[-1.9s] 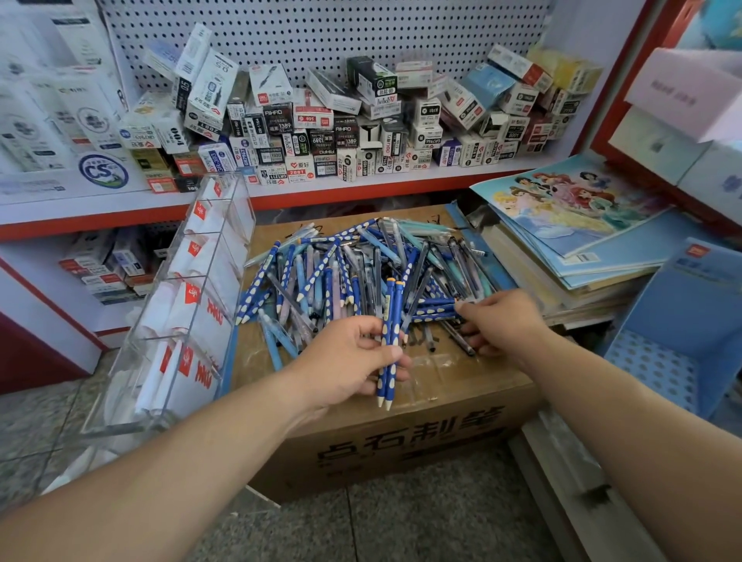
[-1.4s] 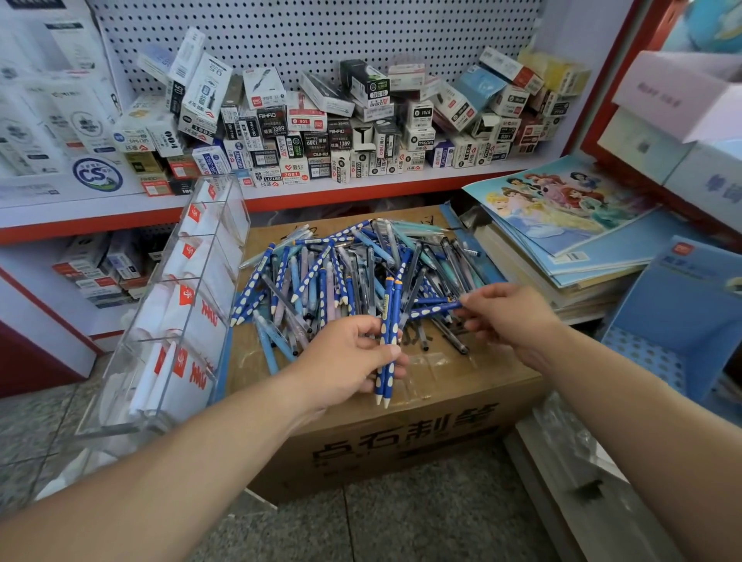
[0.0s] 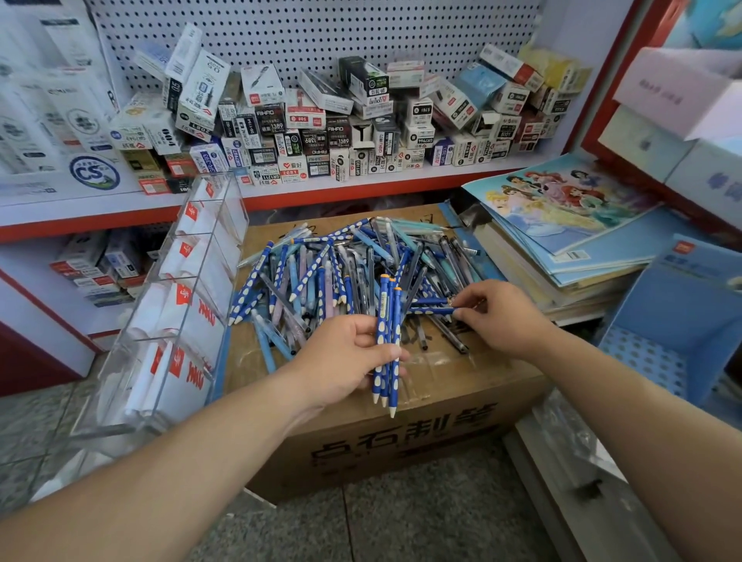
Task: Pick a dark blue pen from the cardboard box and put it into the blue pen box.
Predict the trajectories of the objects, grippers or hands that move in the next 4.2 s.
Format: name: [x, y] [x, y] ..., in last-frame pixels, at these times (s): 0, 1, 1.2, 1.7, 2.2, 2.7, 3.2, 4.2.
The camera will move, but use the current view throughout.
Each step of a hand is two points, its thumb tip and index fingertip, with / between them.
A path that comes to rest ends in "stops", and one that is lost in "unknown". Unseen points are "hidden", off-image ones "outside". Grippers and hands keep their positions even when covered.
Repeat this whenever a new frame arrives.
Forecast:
bunch of dark blue spotted pens: [387, 343] [405, 346] [393, 342] [380, 334] [385, 333] [414, 333] [557, 331] [600, 319]
dark blue spotted pen: [429, 301] hidden hidden [432, 303] [443, 296] [504, 294] [701, 307] [654, 300]
left hand: [398, 351]/[402, 341] [415, 364]/[418, 338] [402, 358]/[406, 333] [392, 348]/[393, 325] [398, 348]/[397, 323] [427, 352]/[427, 325] [566, 352]/[571, 328] [610, 334]/[606, 310]
right hand: [454, 308]/[450, 307] [410, 295]/[421, 307] [399, 301]/[407, 301] [440, 307]/[439, 297] [458, 288]/[461, 296] [549, 255]/[541, 267] [724, 276]/[731, 278] [673, 282]/[674, 282]

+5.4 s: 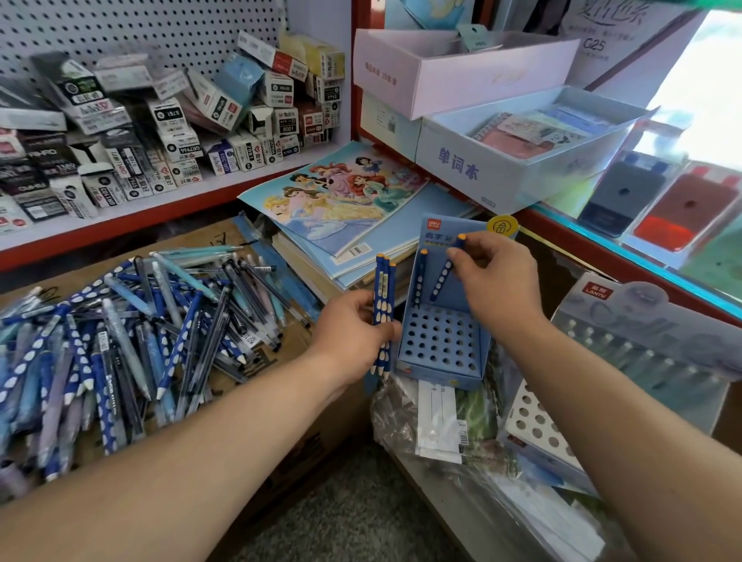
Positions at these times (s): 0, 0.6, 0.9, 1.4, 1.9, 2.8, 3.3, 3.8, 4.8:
bunch of dark blue spotted pens: [383, 315] [388, 319] [384, 317] [391, 321] [391, 314] [397, 317] [398, 320] [396, 322] hidden
dark blue spotted pen: [446, 268] [437, 278] [431, 280] stops
left hand: [399, 328]/[397, 309] [402, 329]/[397, 308] [400, 328]/[396, 309] [407, 332]/[404, 309] [407, 325]/[408, 309] [412, 334]/[408, 313] [412, 336]/[409, 317] [411, 337]/[408, 320] [420, 332]/[406, 319]
right hand: [453, 245]/[451, 240] [441, 256]/[444, 250] [436, 258]/[440, 259] [433, 264]/[430, 269] [449, 254]/[449, 251] [454, 258]/[455, 253] [451, 271]/[451, 259] [442, 270]/[448, 275] [474, 258]/[471, 256]

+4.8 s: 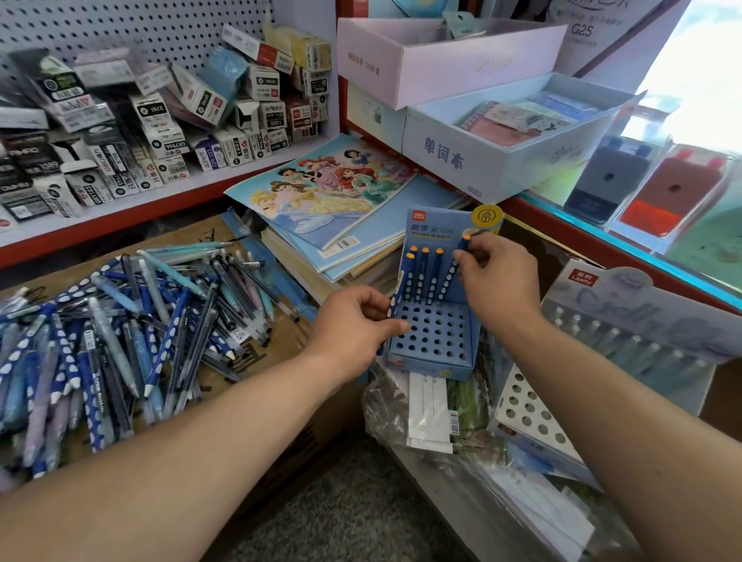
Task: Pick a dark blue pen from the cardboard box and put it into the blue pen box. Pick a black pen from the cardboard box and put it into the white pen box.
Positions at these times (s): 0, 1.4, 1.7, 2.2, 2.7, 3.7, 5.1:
dark blue spotted pen: [395, 299] [467, 260] [468, 269] [461, 277] stops
left hand: [409, 323]/[394, 311] [419, 320]/[407, 284] [414, 346]/[403, 300] [409, 353]/[402, 300] [405, 353]/[401, 302] [118, 385]/[94, 361] [63, 395]/[82, 404]
right hand: [462, 248]/[459, 246] [470, 244]/[467, 241] [473, 258]/[468, 256] [461, 268]/[462, 273] [463, 257]/[466, 258] [221, 392]/[223, 361] [119, 399]/[126, 401]

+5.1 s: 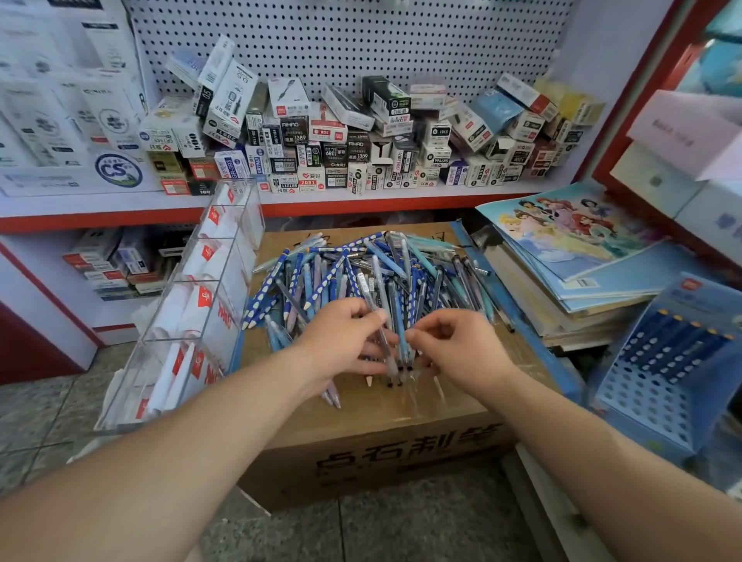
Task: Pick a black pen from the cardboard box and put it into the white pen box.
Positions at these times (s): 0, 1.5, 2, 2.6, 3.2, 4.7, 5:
left hand: [383, 315]/[386, 326] [390, 322]/[369, 302] [386, 329]/[365, 305] [395, 326]/[385, 309] [405, 336]/[400, 321] stops
right hand: [407, 333]/[410, 337] [395, 334]/[399, 336] [401, 328]/[424, 331] [396, 319]/[404, 314] [436, 312]/[424, 309] [447, 341]/[455, 343] [444, 357]/[453, 350]

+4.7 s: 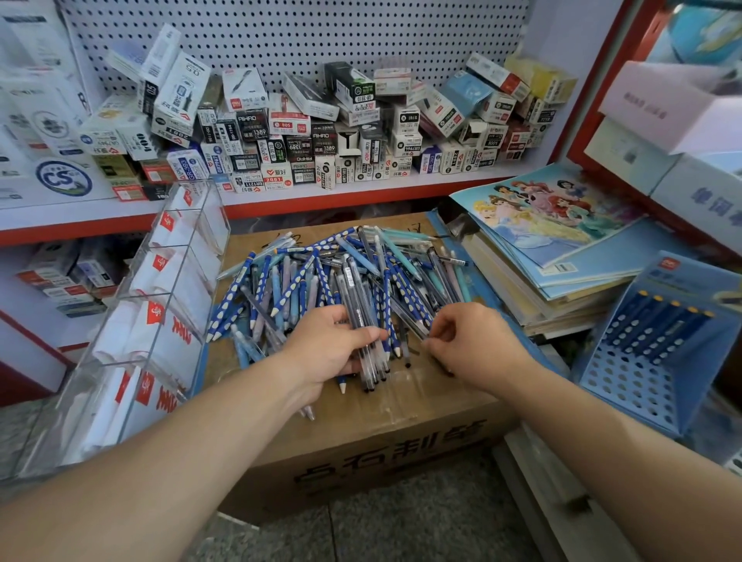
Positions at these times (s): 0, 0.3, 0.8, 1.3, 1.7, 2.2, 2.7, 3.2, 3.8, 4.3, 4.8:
bunch of black clear-barrel pens: [363, 323] [365, 326] [379, 327] [516, 348] outside outside outside outside outside outside outside
black clear-barrel pen: [410, 323] [412, 327] [443, 330] [689, 379] hidden hidden hidden outside outside stops
left hand: [378, 332]/[377, 321] [379, 336]/[379, 325] [392, 339]/[393, 329] [536, 371]/[535, 351] outside outside outside outside outside outside outside
right hand: [424, 339]/[432, 341] [422, 356]/[432, 348] [461, 342]/[465, 346] [669, 345]/[672, 352] unknown

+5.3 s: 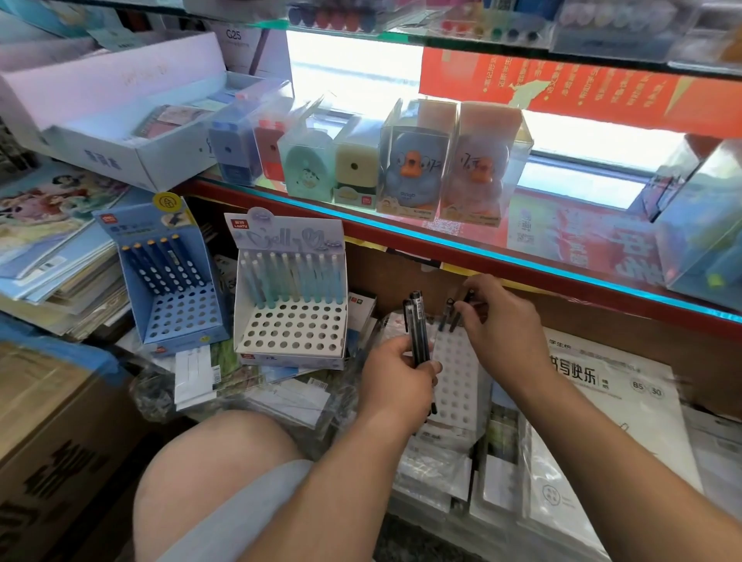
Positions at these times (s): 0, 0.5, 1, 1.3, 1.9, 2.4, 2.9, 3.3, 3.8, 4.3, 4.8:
bunch of black clear-barrel pens: [419, 342] [419, 342] [442, 343] [422, 338] [428, 343] [447, 347] hidden hidden hidden hidden hidden
black clear-barrel pen: hidden hidden hidden [481, 295] [469, 316] [468, 316] [466, 315] [466, 315] [466, 315] [466, 315] hidden
black clear-barrel pen: hidden hidden hidden hidden hidden hidden [494, 304] [488, 305] [476, 312] [477, 317] hidden
black clear-barrel pen: hidden hidden hidden hidden hidden hidden [426, 343] [429, 335] [430, 336] [434, 339] [462, 324]
left hand: [436, 359]/[437, 343] [436, 361]/[435, 343] [458, 362]/[461, 342] [439, 352]/[439, 337] [446, 357]/[446, 340] [465, 367]/[466, 353] [445, 352]/[437, 340] [441, 352]/[445, 340] [441, 353]/[444, 339] [442, 356]/[446, 340] [456, 352]/[444, 322]
right hand: [460, 300]/[463, 287] [452, 302]/[450, 297] [444, 309]/[445, 295] [486, 273]/[491, 264] [472, 306]/[476, 303] [445, 316]/[442, 300] [505, 284]/[508, 273] [497, 284]/[503, 270] [482, 294]/[489, 283] [485, 302]/[486, 290] [463, 293]/[462, 285]

